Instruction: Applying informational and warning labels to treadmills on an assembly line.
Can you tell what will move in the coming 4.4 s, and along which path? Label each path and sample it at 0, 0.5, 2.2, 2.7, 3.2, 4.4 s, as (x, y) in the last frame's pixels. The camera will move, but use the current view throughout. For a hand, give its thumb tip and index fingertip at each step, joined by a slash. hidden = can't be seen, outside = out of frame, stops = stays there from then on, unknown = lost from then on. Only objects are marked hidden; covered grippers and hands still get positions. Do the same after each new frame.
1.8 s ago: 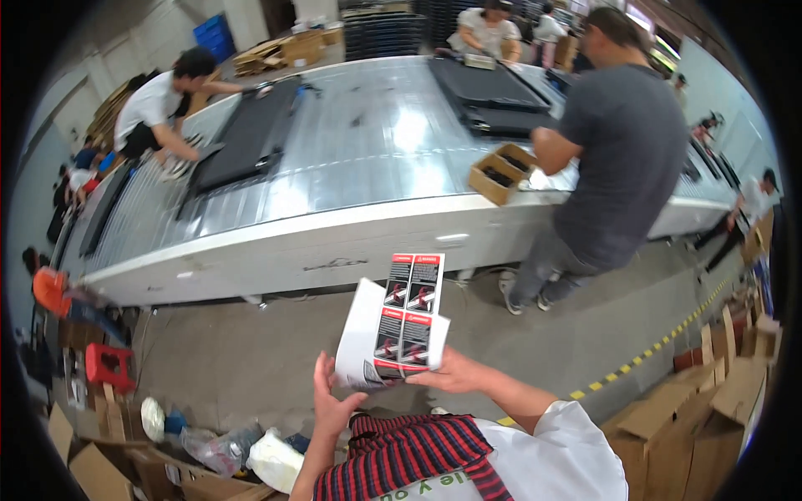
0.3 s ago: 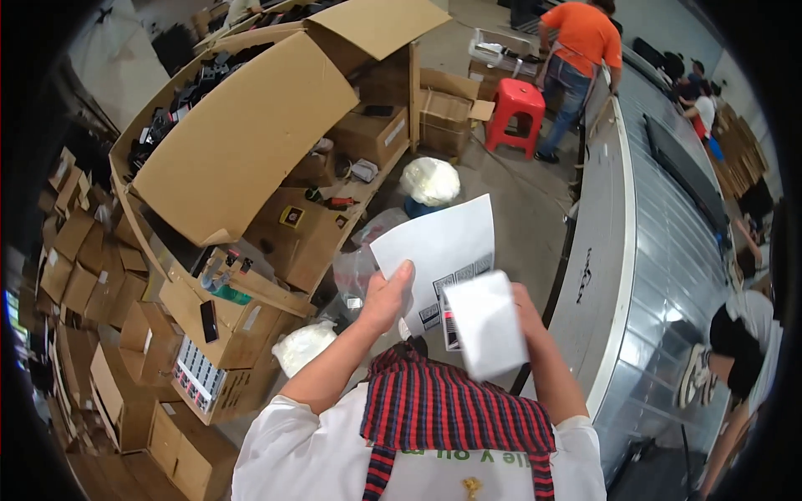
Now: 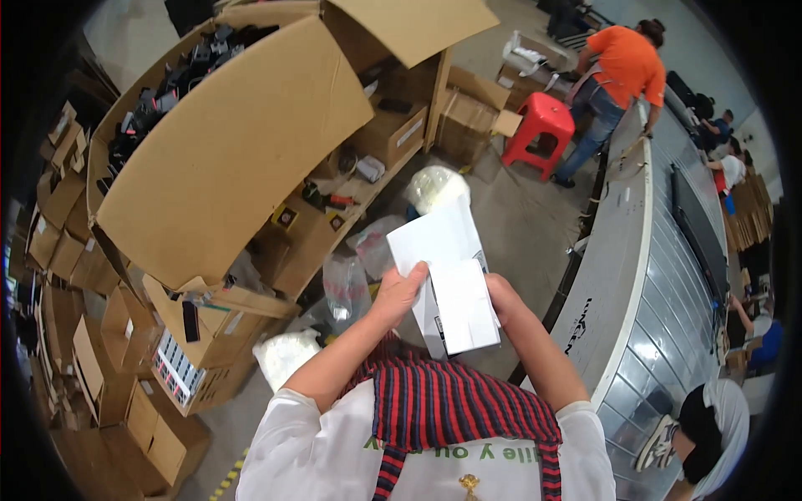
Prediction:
red and black warning label strip: (462, 304) (426, 222) (251, 65) (249, 7) (422, 299) outside
white sheet of blue information labels: (432, 250) (382, 199) (293, 48) outside (440, 208) outside
left hand: (426, 270)/(427, 263) (411, 224)/(398, 212) (246, 45)/(243, 47) outside (424, 278)/(389, 297) outside
right hand: (464, 279)/(451, 283) (422, 216)/(425, 225) unknown

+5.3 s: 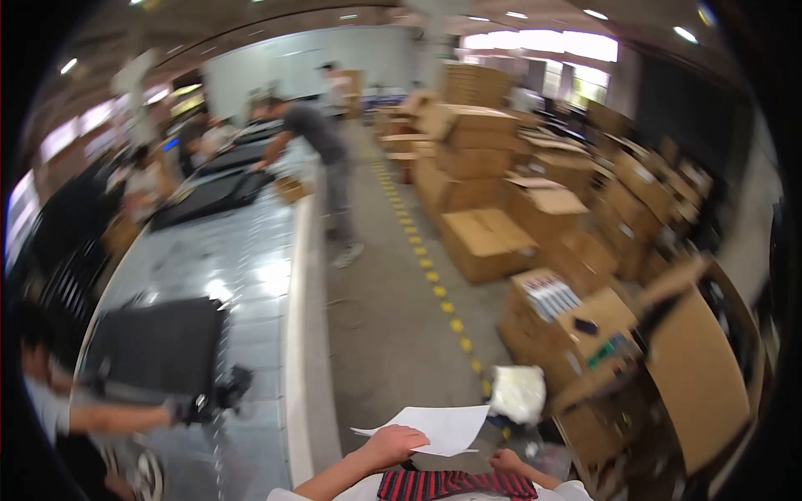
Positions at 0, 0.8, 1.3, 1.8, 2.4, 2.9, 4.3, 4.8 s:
red and black warning label strip: hidden (706, 344) (695, 319) (705, 314) (671, 375) outside hidden outside
white sheet of blue information labels: (432, 428) (710, 379) (689, 348) (712, 339) (697, 377) outside hidden outside
black plastic end cap: hidden hidden hidden hidden hidden (533, 458) outside hidden
left hand: (413, 450)/(425, 446) (714, 340)/(716, 337) (701, 326)/(700, 325) (716, 301)/(715, 296) (679, 368)/(675, 358) outside unknown
right hand: (489, 461)/(490, 464) (653, 494)/(650, 495) unknown

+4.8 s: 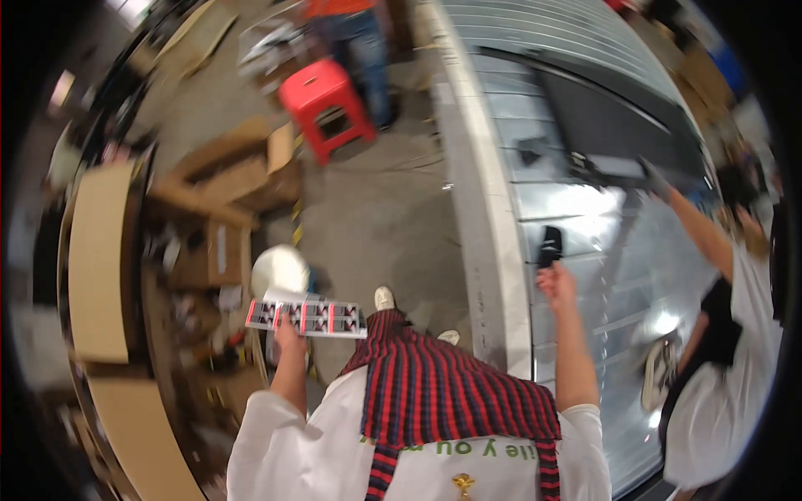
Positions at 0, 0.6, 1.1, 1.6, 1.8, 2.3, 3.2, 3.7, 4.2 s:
red and black warning label strip: (305, 317) (293, 359) (357, 345) (362, 348) (356, 349) (363, 351) hidden hidden hidden
white sheet of blue information labels: (298, 298) (289, 339) (372, 320) (376, 326) (367, 327) (373, 330) (256, 273) (229, 285) (209, 294)
black plastic end cap: hidden hidden hidden hidden hidden (312, 265) (83, 286) (87, 331) (98, 327)
left hand: (285, 311)/(284, 310) (276, 366)/(278, 361) (343, 339)/(347, 351) (353, 345)/(352, 344) (350, 347)/(348, 345) (350, 345)/(351, 349) (258, 292)/(256, 281) (218, 327)/(211, 315) (222, 322)/(218, 320)
right hand: (553, 264)/(546, 269) (431, 293)/(435, 288) (411, 291)/(408, 281) (362, 294)/(357, 290) (353, 298)/(347, 293) (374, 280)/(371, 279) (228, 265)/(219, 270) (77, 242)/(72, 239) (82, 242)/(78, 246)

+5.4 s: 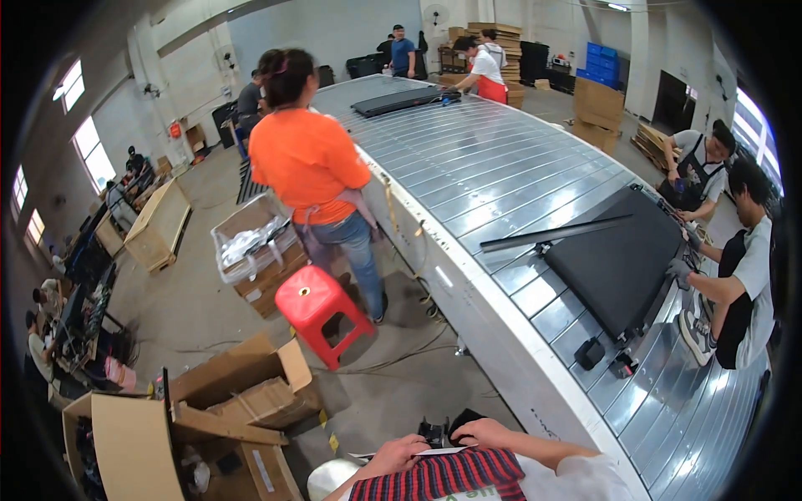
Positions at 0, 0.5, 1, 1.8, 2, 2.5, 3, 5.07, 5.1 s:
white sheet of blue information labels: hidden (407, 363) (388, 315) (410, 318) (403, 333) (403, 319) hidden hidden hidden
black plastic end cap: (434, 433) (479, 305) (434, 225) (427, 163) (396, 128) (396, 128) (396, 128) hidden hidden
black plastic end cap: (467, 423) (487, 356) (450, 265) (431, 169) (425, 133) (425, 133) (425, 133) hidden hidden
left hand: (422, 458)/(430, 451) (455, 382)/(469, 375) (442, 316)/(451, 309) (392, 324)/(396, 329) (391, 339)/(392, 342) (392, 323)/(395, 321) (430, 377)/(432, 378) unknown
right hand: (461, 443)/(453, 438) (490, 369)/(483, 373) (460, 288)/(460, 294) (442, 180)/(447, 180) (425, 193)/(428, 190) (471, 290)/(469, 292) (471, 425)/(476, 424) unknown

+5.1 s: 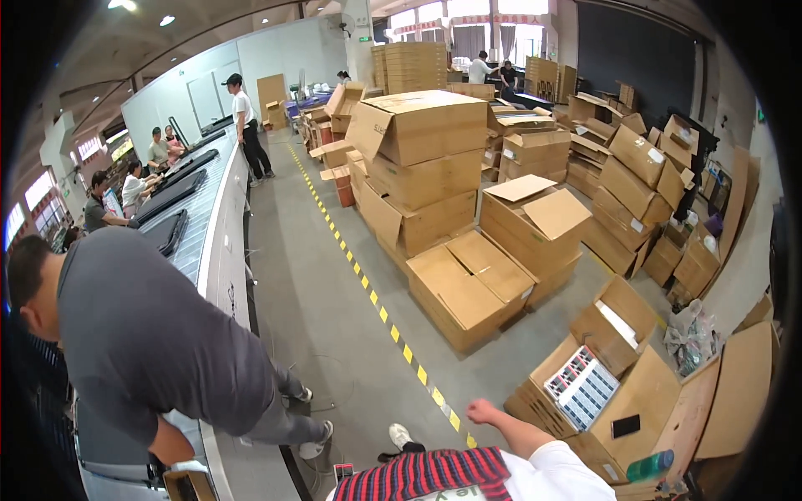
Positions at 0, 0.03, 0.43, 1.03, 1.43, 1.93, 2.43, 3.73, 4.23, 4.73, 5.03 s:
red and black warning label strip: (343, 472) (343, 467) (341, 368) (317, 328) (293, 296) (282, 256) (246, 201) (227, 159) (216, 158) (214, 155) (212, 151)
white sheet of blue information labels: hidden hidden (351, 374) (326, 320) (299, 292) (290, 252) (248, 195) (222, 156) (211, 160) stops
left hand: (348, 476)/(348, 472) (344, 467)/(345, 463) (339, 372)/(339, 373) (321, 327)/(320, 333) (295, 295)/(295, 300) (285, 257)/(285, 260) (245, 199)/(245, 202) (218, 160)/(220, 162) (211, 158)/(212, 159) (209, 158)/(209, 160) (205, 155)/(206, 157)
right hand: (467, 417)/(469, 421) (471, 415)/(475, 420) (497, 407)/(495, 413) (415, 260)/(415, 262) (394, 265)/(394, 267) (347, 222)/(348, 224) (282, 190)/(283, 193) (225, 157)/(225, 159) (214, 156)/(215, 157) (209, 153)/(209, 152) (208, 150)/(208, 149)

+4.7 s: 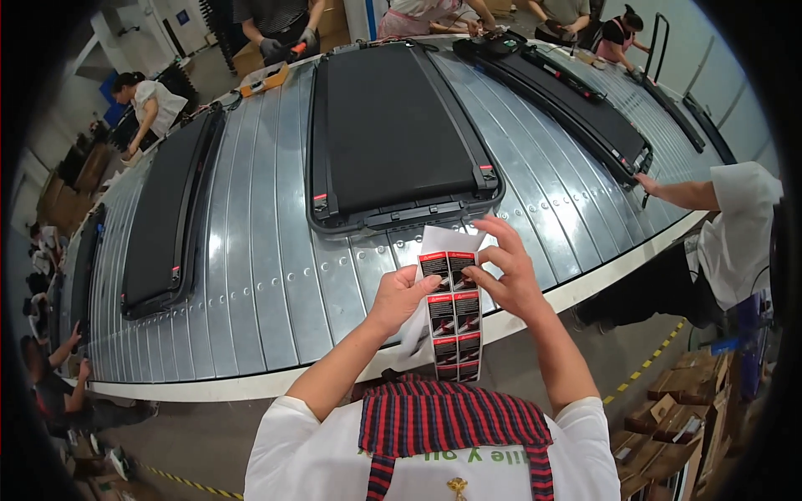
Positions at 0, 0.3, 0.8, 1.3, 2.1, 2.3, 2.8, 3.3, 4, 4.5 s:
red and black warning label strip: (452, 313) (490, 282) (471, 268) (396, 234) (386, 254) (384, 263) (404, 274) (490, 242) (475, 225) (472, 222)
white sheet of blue information labels: (432, 276) (437, 281) (412, 270) (378, 264) (373, 279) (372, 290) (384, 292) (472, 255) (462, 227) (454, 231)
left hand: (436, 277)/(442, 273) (436, 254)/(439, 256) (409, 243)/(411, 247) (390, 239)/(395, 239) (389, 260)/(391, 259) (384, 267)/(387, 268) (399, 274)/(395, 275) (465, 238)/(466, 244) (472, 209)/(471, 217) (452, 224)/(452, 227)
right hand: (471, 269)/(483, 264) (496, 248)/(507, 245) (466, 227)/(476, 226) (406, 240)/(406, 232) (399, 265)/(396, 258) (392, 270)/(392, 265) (420, 275)/(417, 271) (498, 242)/(494, 247) (493, 222)/(489, 210) (471, 242)/(468, 237)

